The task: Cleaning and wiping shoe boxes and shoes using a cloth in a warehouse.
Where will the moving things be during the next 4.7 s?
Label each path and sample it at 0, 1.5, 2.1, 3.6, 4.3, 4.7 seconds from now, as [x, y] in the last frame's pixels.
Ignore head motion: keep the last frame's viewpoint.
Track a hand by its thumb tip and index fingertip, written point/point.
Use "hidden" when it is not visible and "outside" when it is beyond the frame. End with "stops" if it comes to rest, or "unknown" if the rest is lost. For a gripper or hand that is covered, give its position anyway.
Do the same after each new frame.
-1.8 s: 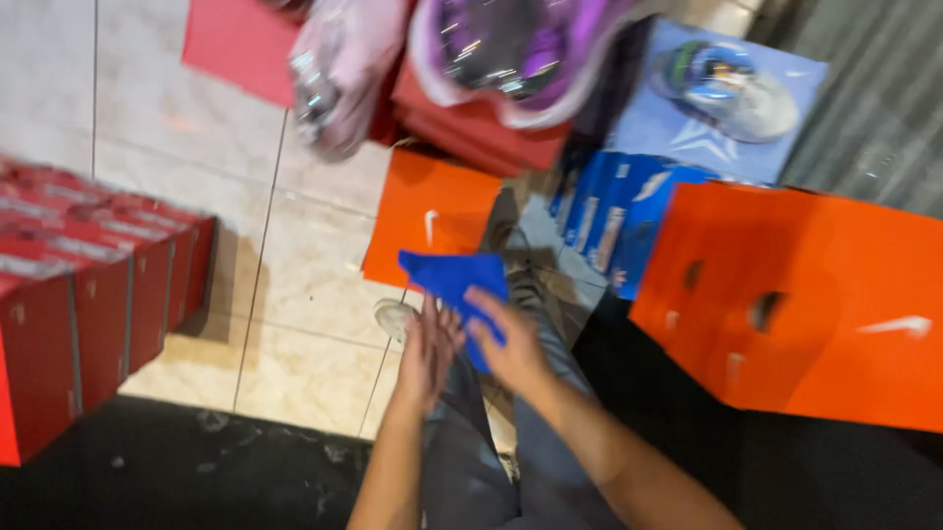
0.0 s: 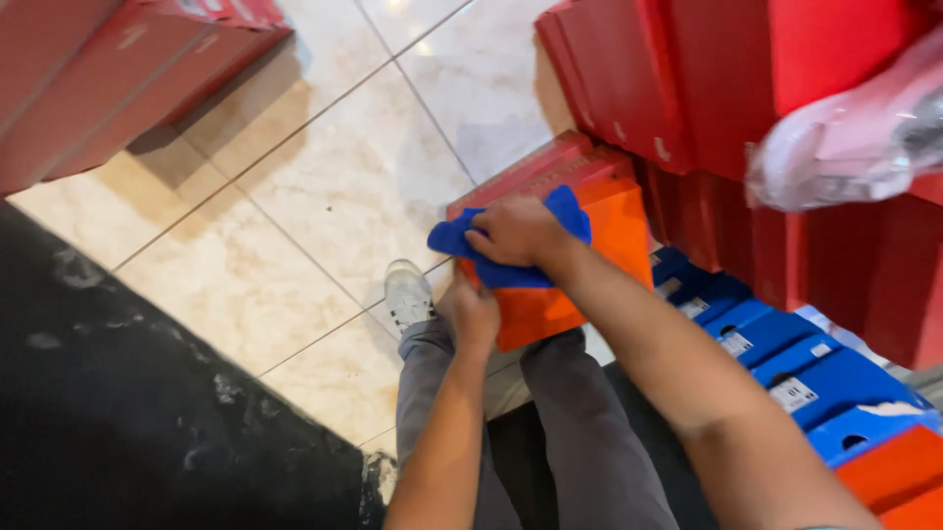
blue cloth: [516, 247] [609, 230] [571, 310] [469, 309] [495, 322] [505, 218]
left hand: [485, 284]/[460, 258] [479, 271]/[465, 256] [478, 273]/[445, 244] [481, 344]/[462, 319] [479, 309]/[486, 311] [493, 239]/[492, 233]
right hand: [477, 236]/[498, 232] [601, 193]/[631, 168] [610, 284]/[610, 302] [566, 289]/[615, 260] [549, 283]/[639, 235] [560, 284]/[639, 242]

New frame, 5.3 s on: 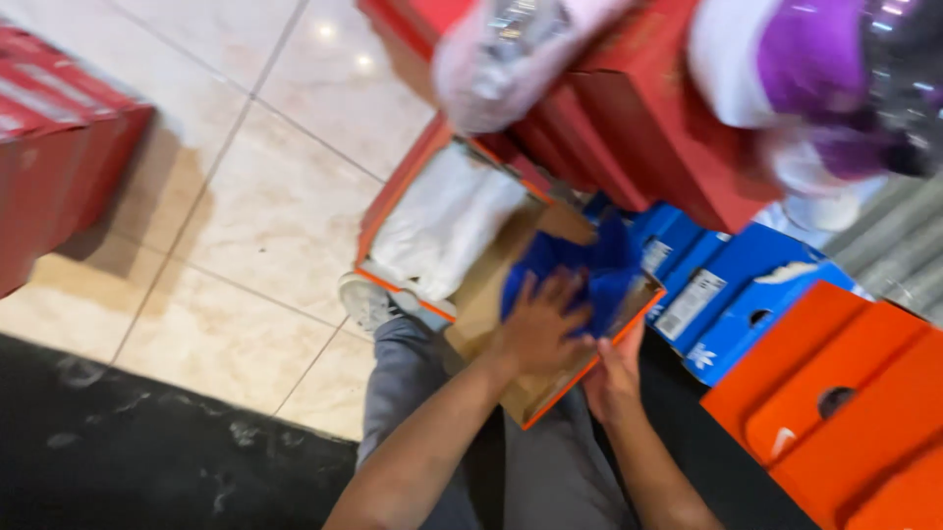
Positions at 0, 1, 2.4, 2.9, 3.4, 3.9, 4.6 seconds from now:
blue cloth: [575, 280] [574, 297] [432, 349] [442, 335] [379, 327] [316, 363] [901, 401]
orange Nike shoe box: [494, 272] [525, 252] [506, 275] [452, 250] [428, 252] [461, 368] outside
left hand: [588, 333]/[588, 305] [574, 359]/[586, 343] [400, 340]/[419, 348] [426, 285]/[415, 293] [365, 274]/[361, 275] [315, 340]/[306, 361] outside
right hand: [600, 345]/[640, 302] [634, 322]/[648, 292] [594, 328]/[620, 290] [491, 260]/[522, 210] [491, 251]/[503, 225] [529, 369]/[526, 349] outside

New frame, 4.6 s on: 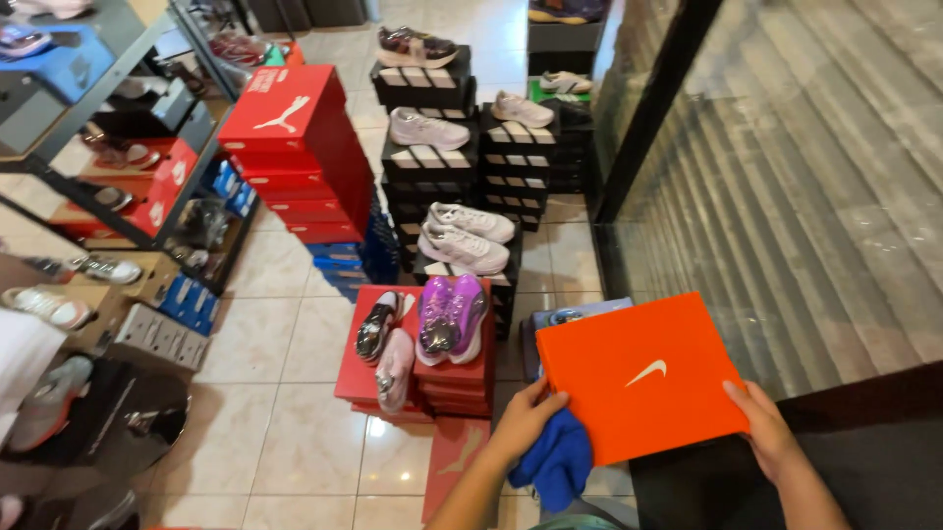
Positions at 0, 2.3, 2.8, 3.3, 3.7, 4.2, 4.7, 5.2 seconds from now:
blue cloth: [556, 459] hidden [527, 392] [482, 448] [439, 486] [490, 501] [503, 438] [455, 428]
orange Nike shoe box: [642, 378] [620, 357] [608, 373] [645, 376] [645, 376] [645, 376] [645, 376] hidden
right hand: [734, 390]/[717, 389] [678, 361]/[672, 366] [665, 378]/[678, 348] [496, 455]/[492, 431] [500, 460]/[480, 441] [492, 500]/[491, 478] [492, 439]/[512, 423] [456, 459]/[440, 439]

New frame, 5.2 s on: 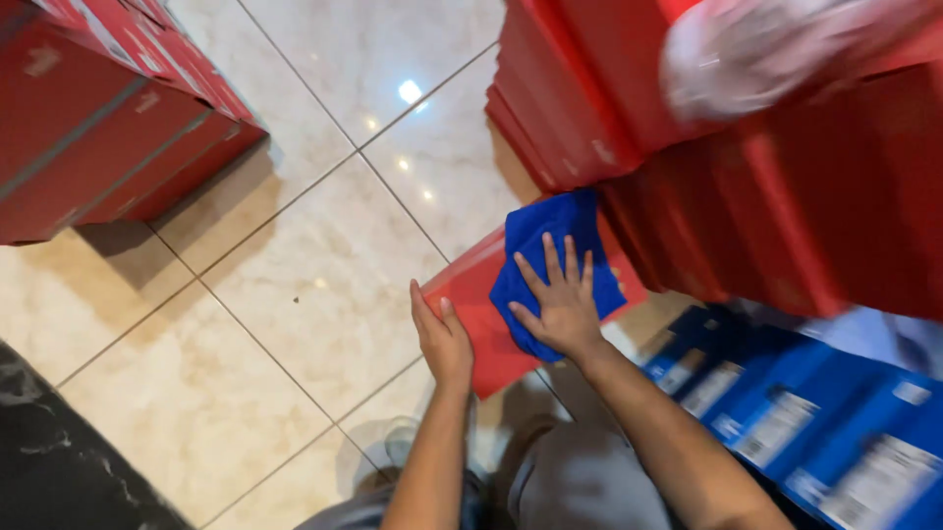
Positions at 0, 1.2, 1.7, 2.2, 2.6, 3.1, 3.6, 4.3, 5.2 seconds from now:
blue cloth: [553, 268] [456, 299] [520, 258] [553, 270] [505, 315] [491, 332] [497, 338] [555, 274] [553, 267]
red Puma shoe box: [523, 302] [526, 342] [506, 359] [513, 349] [503, 346] [516, 340] [526, 326] [503, 317] [504, 329]
left hand: [445, 301]/[414, 282] [433, 330]/[385, 306] [430, 323]/[398, 300] [411, 325]/[392, 304] [405, 328]/[395, 309] [410, 329]/[395, 303] [425, 322]/[421, 291] [458, 297]/[433, 303] [457, 300]/[431, 306]
right hand: [510, 307]/[516, 257] [412, 296]/[426, 286] [482, 255]/[501, 240] [553, 263]/[551, 228] [512, 381]/[470, 339] [505, 390]/[460, 355] [496, 399]/[459, 354] [537, 266]/[561, 224] [545, 255]/[575, 244]

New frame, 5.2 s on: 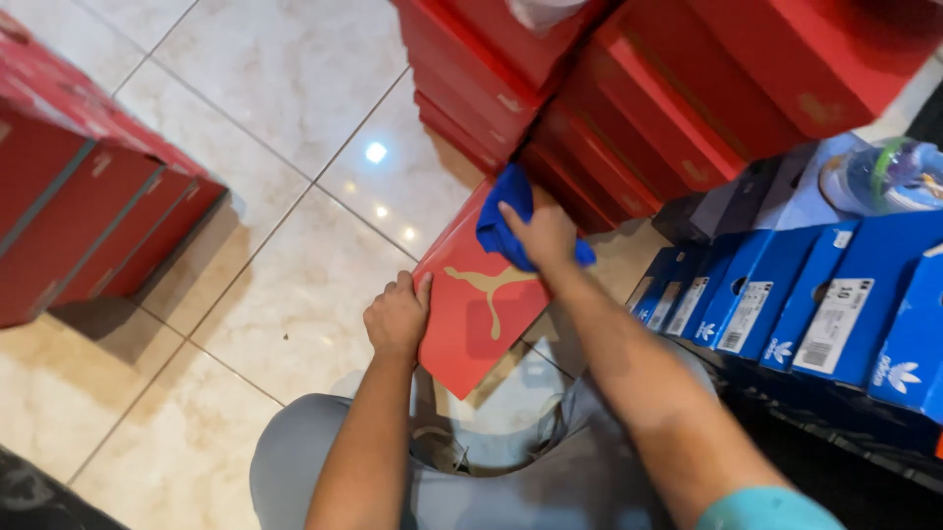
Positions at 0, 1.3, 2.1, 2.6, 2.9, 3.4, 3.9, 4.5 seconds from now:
blue cloth: [514, 221] [500, 322] [440, 428] [473, 291] [374, 352] [446, 380] [376, 330] [386, 345]
red Puma shoe box: [483, 291] [496, 277] [498, 276] [481, 279] [478, 275] [476, 274] [470, 274] [469, 286]
left hand: [428, 277]/[408, 294] [438, 275]/[421, 268] [436, 274]/[419, 268] [507, 334]/[457, 254] [360, 343]/[339, 356] [416, 353]/[450, 358] [347, 300]/[365, 310] [373, 329]/[375, 337]
right hand: [501, 210]/[530, 194] [515, 283]/[532, 309] [442, 414]/[435, 414] [513, 255]/[455, 271] [469, 274]/[493, 199] [473, 292]/[487, 208] [463, 266]/[484, 198] [542, 178]/[542, 167]

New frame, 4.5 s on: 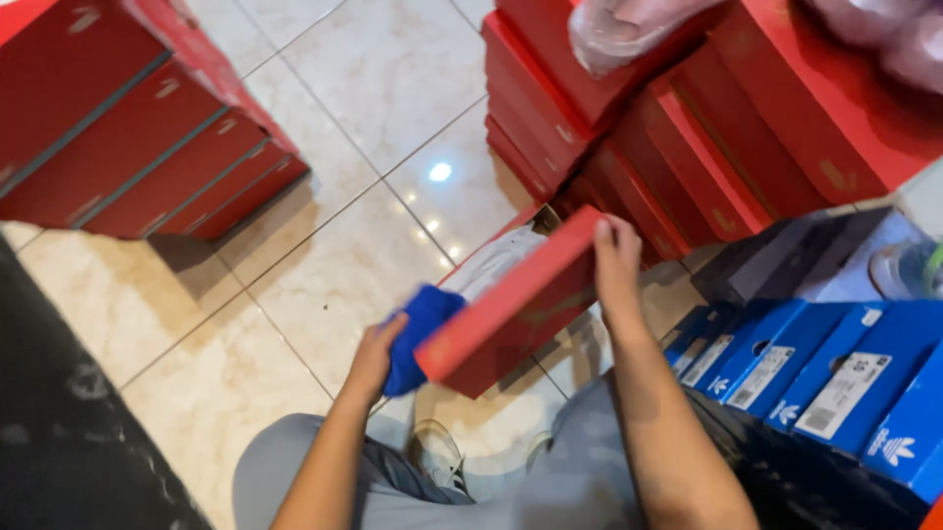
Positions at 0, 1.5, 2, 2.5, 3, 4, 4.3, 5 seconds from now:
blue cloth: [420, 336] [698, 373] [627, 433] [639, 444] [687, 341] [579, 374] [396, 298] [377, 374]
red Puma shoe box: [508, 302] [602, 369] [615, 358] [610, 364] [605, 364] [596, 363] [537, 309] [522, 305]
left hand: [415, 317]/[412, 326] [702, 407]/[726, 380] [605, 474]/[642, 443] [617, 487]/[651, 455] [698, 377]/[702, 332] [570, 408]/[587, 358] [404, 270]/[380, 279] [401, 366]/[390, 364]
right hand: [601, 221]/[602, 212] [790, 383]/[751, 372] [801, 383]/[755, 357] [796, 369]/[750, 360] [796, 367]/[754, 359] [754, 360]/[746, 340] [596, 289]/[605, 261] [572, 282]/[591, 262]

